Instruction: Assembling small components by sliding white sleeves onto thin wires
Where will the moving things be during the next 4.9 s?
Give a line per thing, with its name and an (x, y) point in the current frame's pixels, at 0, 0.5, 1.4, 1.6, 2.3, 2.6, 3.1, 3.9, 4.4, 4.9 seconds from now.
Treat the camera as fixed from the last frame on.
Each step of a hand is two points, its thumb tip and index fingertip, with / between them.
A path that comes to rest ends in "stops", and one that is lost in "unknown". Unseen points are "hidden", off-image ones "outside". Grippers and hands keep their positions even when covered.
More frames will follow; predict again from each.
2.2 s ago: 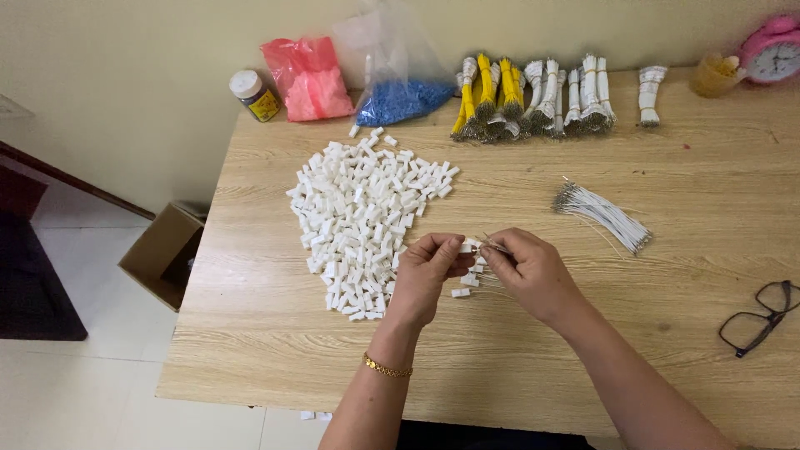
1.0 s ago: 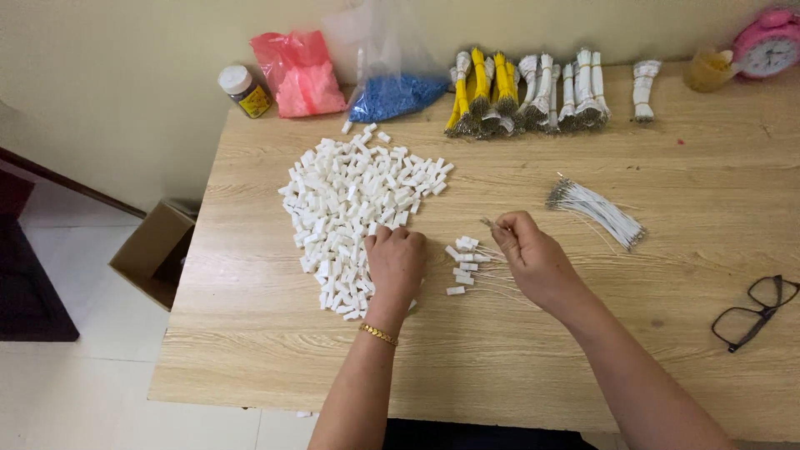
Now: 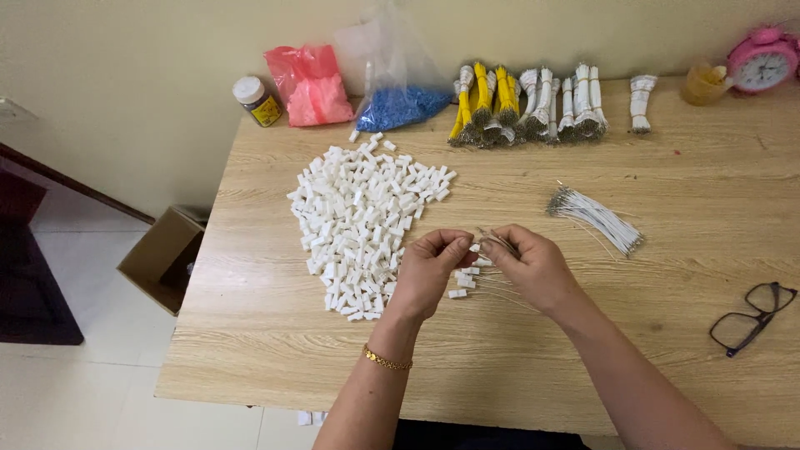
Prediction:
left hand: (469, 238)/(472, 235) (459, 245)/(463, 231) (455, 244)/(460, 236) (458, 241)/(461, 234) (431, 272)/(423, 258) (416, 265)/(411, 260) (440, 250)/(439, 237) (462, 238)/(463, 243) (461, 238)/(465, 247) (460, 249)/(456, 236)
right hand: (484, 242)/(481, 241) (492, 239)/(490, 241) (483, 248)/(483, 249) (482, 246)/(484, 248) (491, 247)/(486, 243) (497, 233)/(489, 231) (482, 251)/(481, 250) stops

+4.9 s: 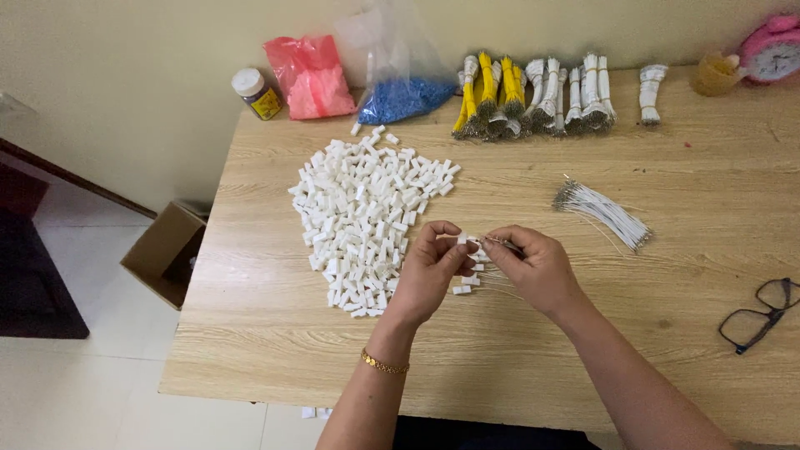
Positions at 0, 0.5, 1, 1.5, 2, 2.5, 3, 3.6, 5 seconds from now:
small bunch of thin wires: (502, 243) (508, 260) (514, 255) (498, 241) (500, 233) (494, 238) (492, 227) (495, 235) (496, 234)
white plastic sleeve: (462, 239) (479, 245) (465, 251) (466, 240) (473, 234) (471, 239) hidden hidden hidden
left hand: (464, 246)/(460, 233) (471, 253)/(478, 245) (455, 259)/(462, 247) (452, 240)/(462, 230) (461, 232)/(470, 224) (433, 263)/(427, 251) (432, 270)/(425, 264) (473, 234)/(474, 229) (451, 222)/(453, 219)
right hand: (486, 244)/(481, 242) (489, 257)/(484, 251) (498, 263)/(495, 255) (487, 245)/(481, 241) (491, 233)/(491, 235) (496, 244)/(495, 244) (494, 240)/(485, 224) (491, 236)/(487, 233) (483, 236)/(484, 236)

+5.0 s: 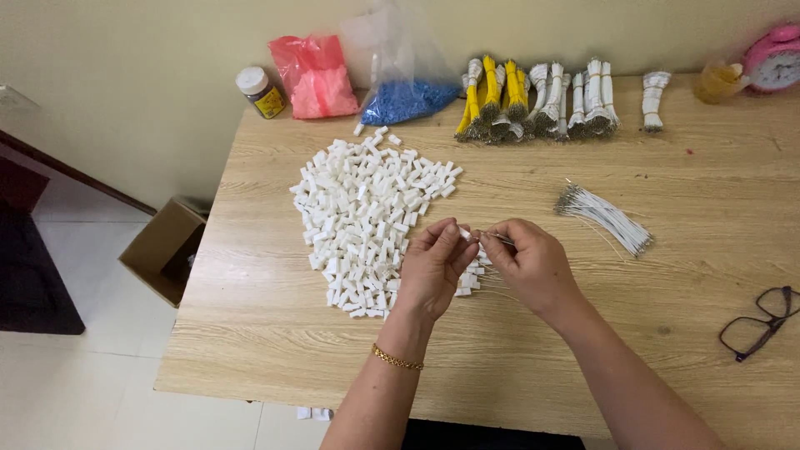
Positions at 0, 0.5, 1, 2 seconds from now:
left hand: (453, 225)/(455, 222) (457, 218)/(459, 224) (458, 210)/(459, 220) (468, 212)/(466, 224)

